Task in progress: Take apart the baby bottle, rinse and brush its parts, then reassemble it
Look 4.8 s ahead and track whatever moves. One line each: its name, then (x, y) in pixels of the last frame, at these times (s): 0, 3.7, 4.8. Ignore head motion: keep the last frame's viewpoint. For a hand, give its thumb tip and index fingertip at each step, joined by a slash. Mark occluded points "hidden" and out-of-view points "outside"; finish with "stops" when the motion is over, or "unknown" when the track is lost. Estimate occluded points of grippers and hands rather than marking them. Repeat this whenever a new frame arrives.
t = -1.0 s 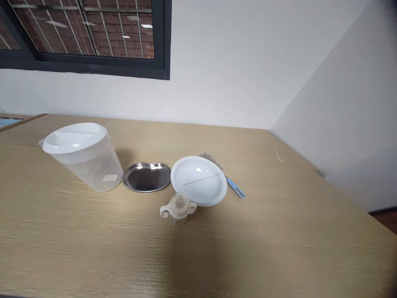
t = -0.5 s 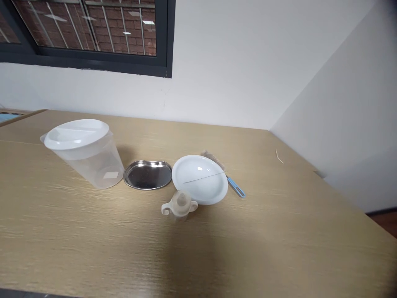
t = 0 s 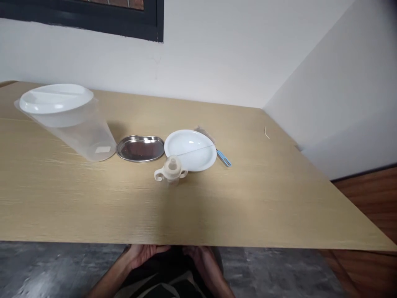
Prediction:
left hand: (158, 231)/(171, 237) (123, 146)/(118, 162) (174, 183)/(173, 166)
right hand: (192, 235)/(185, 238) (194, 164)/(220, 166) (170, 178)/(166, 162)

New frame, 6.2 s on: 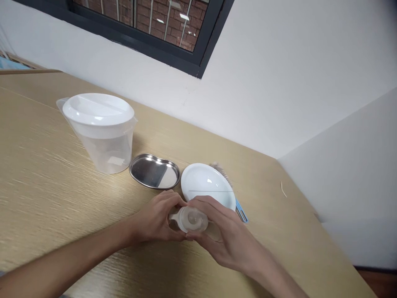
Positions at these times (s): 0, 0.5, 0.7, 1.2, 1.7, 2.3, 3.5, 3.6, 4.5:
clear bottle cap: (194, 219) (231, 189) (229, 193) (221, 205) (217, 205) (217, 194) stops
left hand: (190, 239)/(186, 212) (191, 237)/(191, 210) (189, 236)/(193, 209) (186, 232)/(197, 210) (184, 230)/(196, 206) (185, 232)/(198, 210) (189, 241)/(197, 210) stops
right hand: (193, 231)/(185, 209) (222, 196)/(231, 174) (221, 196)/(230, 183) (215, 203)/(218, 195) (210, 202)/(216, 200) (181, 231)/(195, 209) (189, 242)/(207, 194) (184, 239)/(206, 193) (195, 236)/(205, 197)

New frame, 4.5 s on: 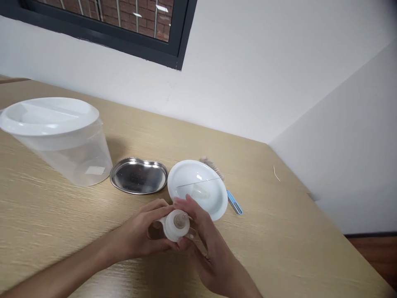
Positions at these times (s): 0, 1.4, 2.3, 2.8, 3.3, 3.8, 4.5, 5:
white screw collar ring: (177, 225) (184, 216) (187, 213) (189, 210) (190, 210) (192, 210) (194, 209) (211, 200)
clear silicone nipple: (180, 221) (192, 205) (191, 201) (191, 198) (192, 206) (193, 215) (195, 207) (212, 198)
vent straw with round disc: hidden (177, 227) (180, 226) (181, 224) (181, 223) (182, 223) (187, 224) (182, 224)
left hand: (177, 247)/(183, 212) (175, 230)/(176, 225) (174, 232)/(180, 237) (174, 231)/(176, 237) (174, 228)/(177, 237) (175, 228)/(180, 235) (177, 230)/(179, 238) (176, 228)/(177, 233)
right hand: (181, 244)/(188, 199) (187, 228)/(205, 198) (199, 216)/(194, 194) (203, 209)/(192, 196) (204, 207)/(189, 201) (203, 210)/(188, 209) (210, 202)/(192, 209) (227, 195)/(208, 197)

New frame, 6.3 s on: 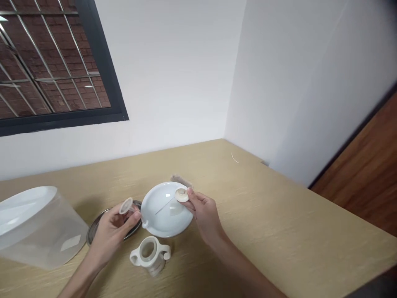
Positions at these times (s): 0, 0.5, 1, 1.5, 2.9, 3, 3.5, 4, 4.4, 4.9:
clear silicone nipple: (182, 193) (181, 195) (180, 191) (181, 188) (182, 188) (183, 188) (183, 188) (185, 187) stops
vent straw with round disc: (130, 209) (147, 209) (146, 208) (142, 208) (154, 195) (154, 195) (159, 192) (165, 193) (166, 193) (159, 194)
left hand: (140, 212)/(137, 217) (155, 208)/(151, 209) (156, 206)/(145, 192) (141, 210)/(134, 197) (148, 200)/(147, 192) (149, 199)/(149, 192) (156, 194)/(156, 186) (163, 188)/(156, 184) (170, 184)/(164, 184) (166, 191)/(159, 189)
right hand: (188, 187)/(180, 193) (186, 190)/(184, 191) (178, 198)/(185, 192) (179, 197)/(186, 192) (181, 195)/(187, 191) (181, 195)/(186, 191) (182, 195)/(187, 191) (183, 193)/(189, 190) stops

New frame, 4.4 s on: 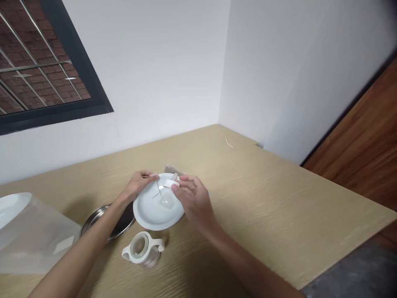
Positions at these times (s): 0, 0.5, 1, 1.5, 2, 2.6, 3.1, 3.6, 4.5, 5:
white screw collar ring: (172, 184) (172, 184) (173, 183) (165, 192) (159, 193) (157, 195) (156, 199) (158, 199) (157, 196) (141, 186)
clear silicone nipple: (176, 177) (175, 177) (175, 176) (168, 183) (163, 191) (166, 196) (166, 198) (167, 199) (165, 196) (154, 201)
vent straw with round disc: (158, 185) (149, 188) (156, 190) hidden hidden hidden hidden hidden hidden (160, 199)
left hand: (161, 176)/(156, 177) (155, 185)/(150, 182) (161, 185)/(157, 180) (162, 204)/(161, 183) (163, 199)/(162, 186) (162, 202)/(158, 193) (161, 202)/(160, 197) (163, 202)/(160, 198) (160, 199)/(157, 192) (143, 191)/(145, 183)
right hand: (173, 185)/(180, 179) (173, 185)/(180, 180) (174, 184)/(180, 178) (165, 197)/(174, 181) (168, 197)/(172, 184) (169, 198)/(169, 198) (168, 198)/(165, 200) (168, 197)/(166, 200) (167, 196)/(164, 198) (169, 193)/(169, 196)

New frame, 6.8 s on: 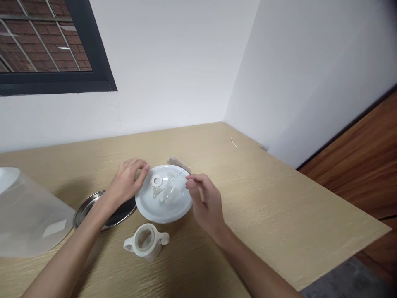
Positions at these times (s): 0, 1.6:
left hand: (149, 167)/(148, 173) outside
right hand: (191, 182)/(187, 181) (233, 158)/(230, 171)

